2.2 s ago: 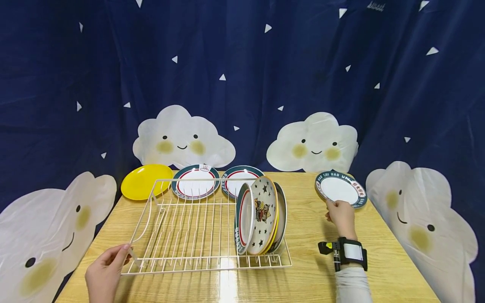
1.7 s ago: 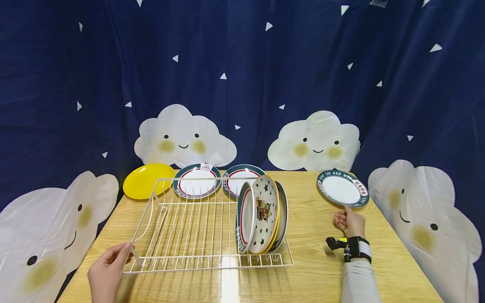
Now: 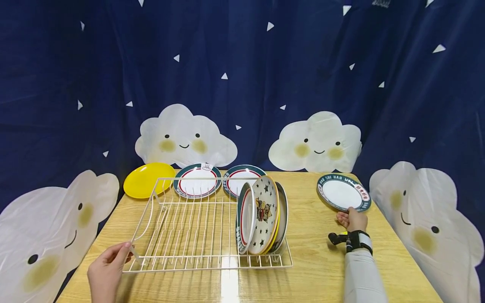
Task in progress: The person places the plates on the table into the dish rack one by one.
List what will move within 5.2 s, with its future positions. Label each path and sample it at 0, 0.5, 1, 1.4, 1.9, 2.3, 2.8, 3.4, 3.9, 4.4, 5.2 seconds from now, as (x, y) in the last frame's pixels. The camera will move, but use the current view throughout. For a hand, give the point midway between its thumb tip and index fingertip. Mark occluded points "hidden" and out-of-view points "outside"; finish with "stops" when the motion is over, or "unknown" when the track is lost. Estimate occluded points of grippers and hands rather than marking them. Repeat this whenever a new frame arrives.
white plate with teal lettered rim: (344, 193) (342, 196) (340, 200) (340, 196) (338, 181) (334, 170) (320, 170) (284, 181) (249, 203) (240, 210) (236, 218)
right hand: (349, 211) (350, 213) (351, 213) (352, 211) (355, 199) (356, 192) (350, 193) (317, 198) (281, 208) (262, 208) (250, 205)

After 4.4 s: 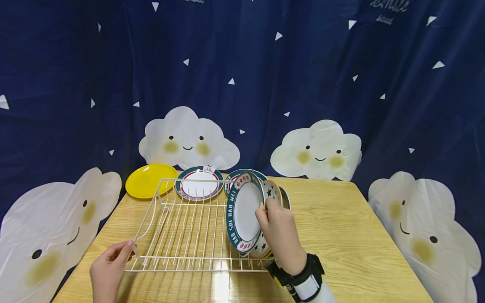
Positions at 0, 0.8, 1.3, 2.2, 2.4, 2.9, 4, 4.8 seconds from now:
white plate with teal lettered rim: (246, 212) (241, 221) (237, 222) (237, 221) (236, 221) (231, 222) stops
right hand: (267, 212) (254, 208) (249, 211) (247, 214) (248, 215) (246, 216) (248, 221) (299, 236)

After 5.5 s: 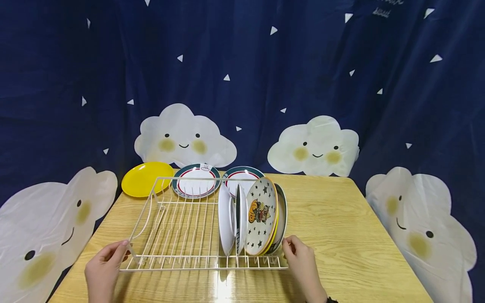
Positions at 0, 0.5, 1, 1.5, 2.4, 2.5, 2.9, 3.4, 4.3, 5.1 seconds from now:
white wire dish rack: (207, 227) (207, 227) (216, 229) (240, 230) (265, 228) stops
left hand: (132, 241) (133, 240) (141, 241) (162, 242) (190, 240) (190, 240) (184, 231) (159, 205) (159, 194) (151, 184)
right hand: (286, 243) (285, 243) (294, 246) (315, 247) (339, 246) stops

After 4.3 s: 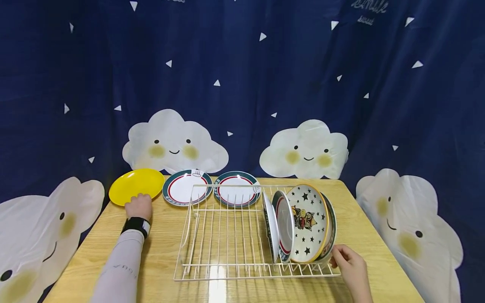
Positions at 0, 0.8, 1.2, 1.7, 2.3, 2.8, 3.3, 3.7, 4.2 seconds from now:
plain yellow plate: (136, 187) (135, 184) (144, 173) (176, 174) (219, 202) (246, 230) (252, 231) (259, 222) (276, 204)
left hand: (148, 201) (140, 191) (139, 186) (159, 191) (191, 217) (212, 239) (217, 241) (211, 236) (184, 231)
right hand: (333, 249) (333, 250) (333, 249) (348, 242) (357, 217) (296, 224) (292, 220) (300, 214) (311, 210)

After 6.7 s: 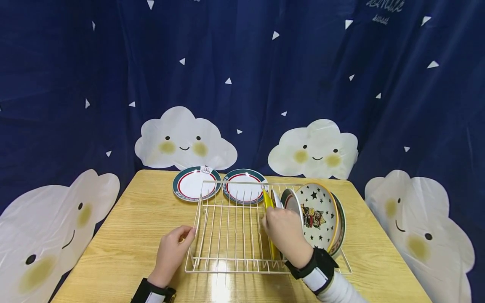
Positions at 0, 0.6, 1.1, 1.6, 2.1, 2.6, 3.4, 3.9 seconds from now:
left hand: (198, 230) (198, 230) (198, 229) (198, 229) (197, 229) (190, 213) (192, 200) (189, 194)
right hand: (272, 218) (278, 227) (279, 238) (280, 250) (315, 249) (360, 263) (362, 269) (355, 264)

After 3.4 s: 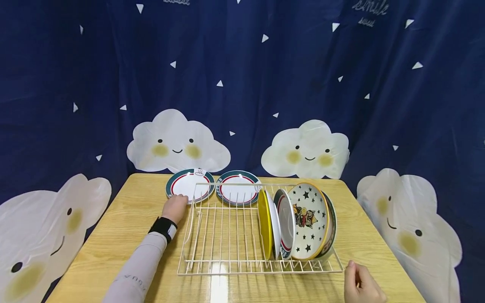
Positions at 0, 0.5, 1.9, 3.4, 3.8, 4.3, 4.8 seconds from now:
teal-rimmed plate with red ring: (190, 186) (188, 183) (195, 169) (246, 220) (249, 212) (250, 219) (253, 221)
left hand: (186, 202) (182, 196) (180, 190) (214, 233) (204, 226) (190, 227) (191, 228)
right hand: (353, 266) (346, 262) (344, 261) (286, 226) (284, 219) (272, 217) (262, 212)

